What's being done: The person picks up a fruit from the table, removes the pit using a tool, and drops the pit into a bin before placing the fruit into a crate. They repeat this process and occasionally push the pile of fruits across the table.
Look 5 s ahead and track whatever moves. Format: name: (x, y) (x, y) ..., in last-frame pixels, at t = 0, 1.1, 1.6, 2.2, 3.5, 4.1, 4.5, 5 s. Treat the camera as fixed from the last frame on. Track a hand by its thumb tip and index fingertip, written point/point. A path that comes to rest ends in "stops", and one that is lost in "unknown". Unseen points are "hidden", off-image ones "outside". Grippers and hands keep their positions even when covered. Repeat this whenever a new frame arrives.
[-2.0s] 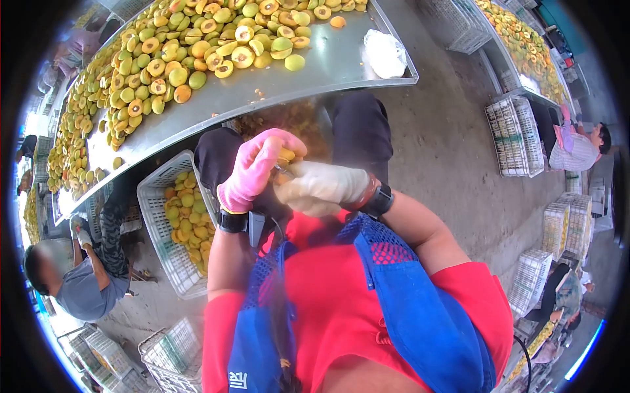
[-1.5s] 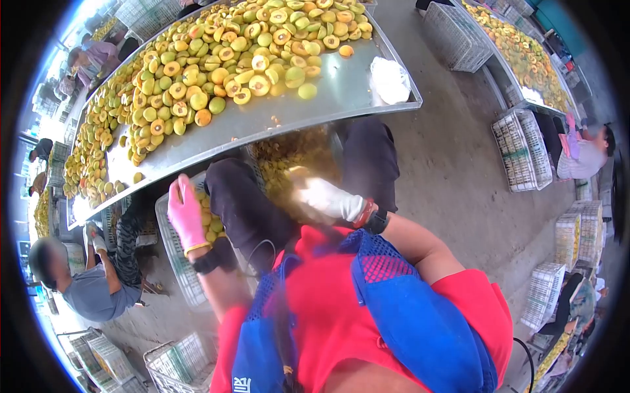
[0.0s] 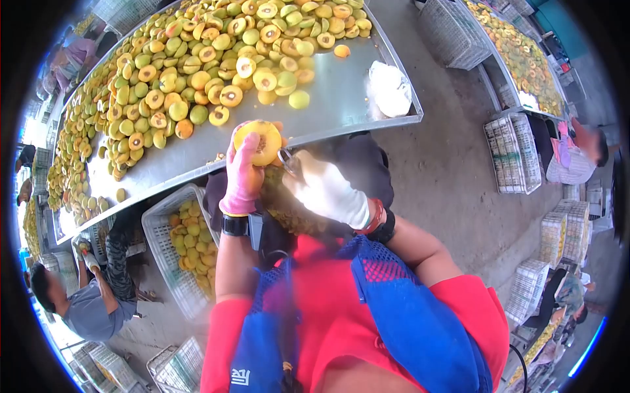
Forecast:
small metal pitting knife: (288, 161) (286, 185) (287, 188) (291, 206) (290, 199) (296, 163) (301, 166) (291, 185)
yellow-green peach half: (259, 142) (280, 164) (283, 170) (281, 186) hidden hidden hidden hidden
yellow peach half: (219, 116) (219, 116) (219, 116) (219, 116) (225, 113) (269, 168) (285, 170) (273, 173)
left hand: (249, 132)/(263, 121) (261, 153)/(271, 143) (270, 163)/(280, 150) (284, 186)/(286, 165) (232, 113)/(212, 109) (268, 156)/(273, 150) (276, 159)/(287, 155) (243, 168)/(274, 150)
right hand: (290, 175)/(294, 174) (279, 198)/(282, 193) (282, 208)/(287, 208) (287, 225)/(300, 230) (298, 214)/(300, 208) (291, 169)/(296, 152) (291, 177)/(295, 165) (286, 199)/(292, 188)

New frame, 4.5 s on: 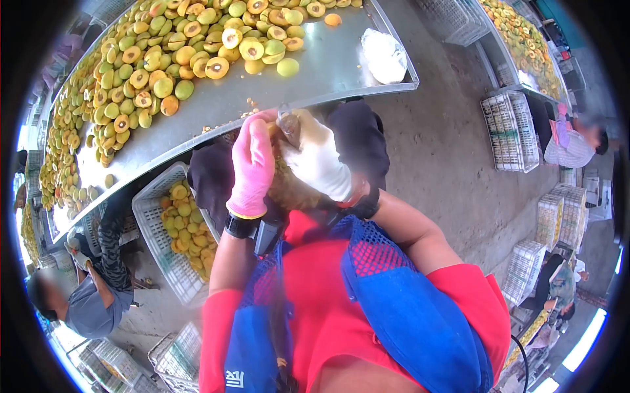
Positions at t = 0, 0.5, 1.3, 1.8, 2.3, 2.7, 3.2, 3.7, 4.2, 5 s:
small metal pitting knife: (287, 128) (277, 148) (277, 160) (279, 171) (275, 184) (270, 171) (281, 163) (289, 124) (300, 126) (284, 152)
yellow peach half: (272, 135) (257, 138) (268, 137) (275, 151) (173, 169) hidden hidden hidden hidden hidden
yellow peach half: (217, 68) (217, 68) (217, 68) (217, 68) (217, 68) (217, 68) (219, 64) (238, 88) (279, 139) (270, 145)
left hand: (260, 120)/(273, 117) (221, 129)/(257, 110) (238, 133)/(273, 117) (256, 142)/(287, 138) (144, 166)/(167, 152) (183, 110)/(172, 114) (224, 59)/(206, 67) (233, 85)/(239, 80) (262, 120)/(276, 108) (236, 129)/(266, 113)
right hand: (277, 139)/(280, 126) (272, 165)/(278, 152) (265, 175)/(268, 171) (279, 199)/(283, 196) (284, 199)/(284, 190) (276, 185)/(276, 175) (283, 175)/(287, 169) (289, 144)/(293, 133) (287, 138)/(292, 119) (279, 169)/(284, 160)

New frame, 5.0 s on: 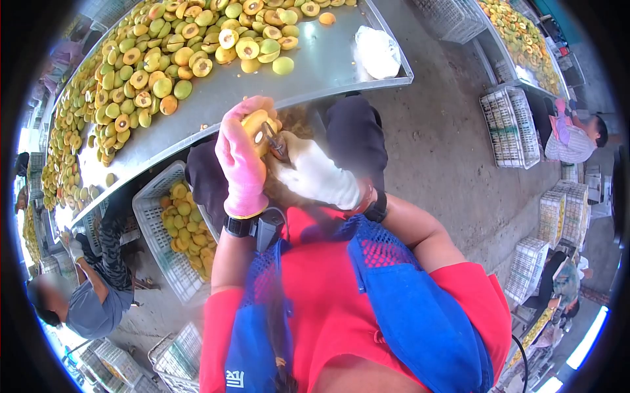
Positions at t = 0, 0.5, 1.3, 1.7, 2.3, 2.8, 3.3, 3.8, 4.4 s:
small metal pitting knife: (275, 142) (276, 156) (276, 161) (276, 167) (269, 188) (296, 102) (342, 37) (327, 4) (273, 22)
yellow peach half: (258, 132) (265, 134) (267, 135) (269, 141) (163, 180) hidden hidden hidden hidden
pile of peach halves: (161, 59) (161, 59) (161, 59) (161, 59) (161, 59) (161, 59) (161, 59) (167, 22) (188, 16)
left hand: (226, 118)/(256, 104) (234, 130)/(265, 115) (255, 144)/(264, 118) (255, 143)/(274, 125) (153, 170)/(164, 165) (139, 165)/(128, 166) (106, 156)/(102, 156) (98, 108)/(101, 110) (194, 38)/(193, 39)
right hand: (270, 159)/(275, 150) (266, 178)/(273, 182) (272, 185)/(275, 188) (274, 186)/(279, 186) (278, 207)/(282, 202) (292, 114)/(295, 105) (335, 45)/(338, 39) (323, 10)/(325, 4) (271, 30)/(267, 19)

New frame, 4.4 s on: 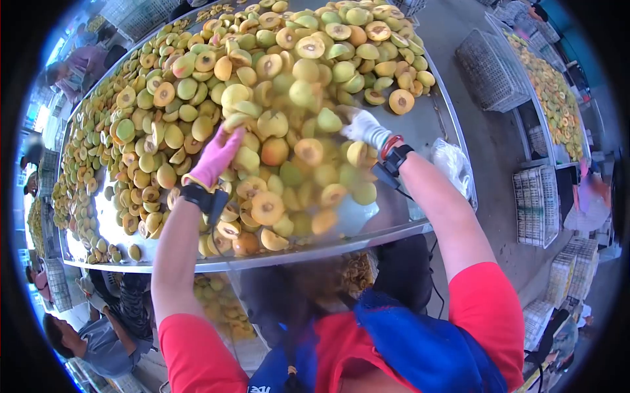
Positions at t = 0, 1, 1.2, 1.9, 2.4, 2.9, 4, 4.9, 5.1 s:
small metal pitting knife: (342, 114) (427, 58) (416, 52) (310, 89) (357, 74) (395, 65) hidden (369, 349) (363, 347)
large orange-yellow peach half: hidden hidden hidden hidden hidden hidden (334, 312) (331, 361) (330, 354)
pile of peach halves: (241, 128) (293, 97) (296, 95) (273, 106) (273, 118) (268, 123) (223, 186) stops
left hand: (242, 131)/(238, 121) (173, 238)/(160, 232) (177, 237)/(165, 230) (181, 235)/(172, 231) (178, 235)/(173, 231) (178, 234)/(172, 231) (212, 294)/(203, 259) (324, 364)/(333, 335) (320, 354)/(336, 331)
right hand: (339, 126)/(334, 107) (424, 64)/(428, 55) (413, 58)/(414, 51) (311, 108)/(309, 96) (398, 72)/(400, 67) (389, 71)/(395, 67) (340, 322)/(333, 300) (361, 365)/(363, 348) (360, 358)/(366, 348)

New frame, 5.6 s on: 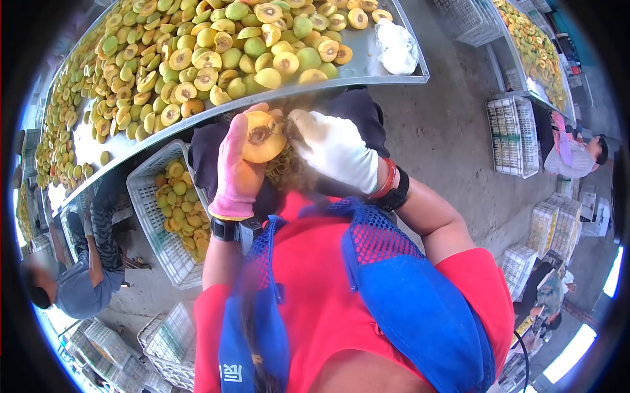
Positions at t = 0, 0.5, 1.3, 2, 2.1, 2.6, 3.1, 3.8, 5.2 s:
small metal pitting knife: (290, 130) (293, 132) (291, 134) (291, 132) (292, 133) (293, 141) (292, 151) (283, 154) (282, 168)
large orange-yellow peach half: (261, 137) (263, 140) (263, 146) (265, 150) (264, 151) (257, 151) (271, 146) (276, 134) (168, 203)
left hand: (235, 119)/(264, 109) (248, 122)/(267, 112) (251, 125)/(267, 116) (247, 126)/(273, 122) (241, 128)/(274, 125) (238, 136)/(253, 114) (251, 127)/(273, 114) (260, 136)/(269, 114) (157, 182)/(158, 185)
right hand: (294, 141)/(299, 124) (300, 139)/(299, 122) (298, 146)/(298, 126) (308, 147)/(302, 123) (309, 144)/(304, 122) (295, 161)/(305, 149) (281, 168)/(288, 169) (272, 167)/(277, 164) (287, 190)/(293, 189)

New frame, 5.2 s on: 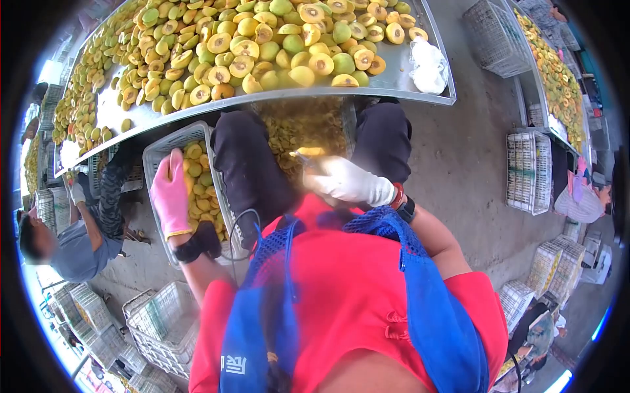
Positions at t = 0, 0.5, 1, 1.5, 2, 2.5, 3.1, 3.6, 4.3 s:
small metal pitting knife: (305, 161) (315, 150) (318, 151) (317, 135) (324, 141) (317, 146) (312, 146) (323, 157) (310, 164)
yellow peach half: (219, 76) (219, 76) (230, 81) (292, 112) (315, 120) (316, 121) (313, 123) (318, 137) hidden
left hand: (178, 153)/(177, 158) (221, 76)/(203, 59) (233, 82)/(224, 81) (275, 97)/(296, 87) (302, 112)/(306, 97) (305, 121)/(308, 102) (302, 129)/(300, 100) (302, 136)/(316, 116) (175, 159)/(163, 159)
right hand: (307, 183)/(312, 184) (309, 168)/(318, 175) (313, 168)/(317, 171) (307, 151)/(316, 150) (308, 155)/(312, 155) (305, 164)/(305, 155) (306, 160)/(304, 149) (317, 181)/(323, 189) (307, 180)/(310, 186)

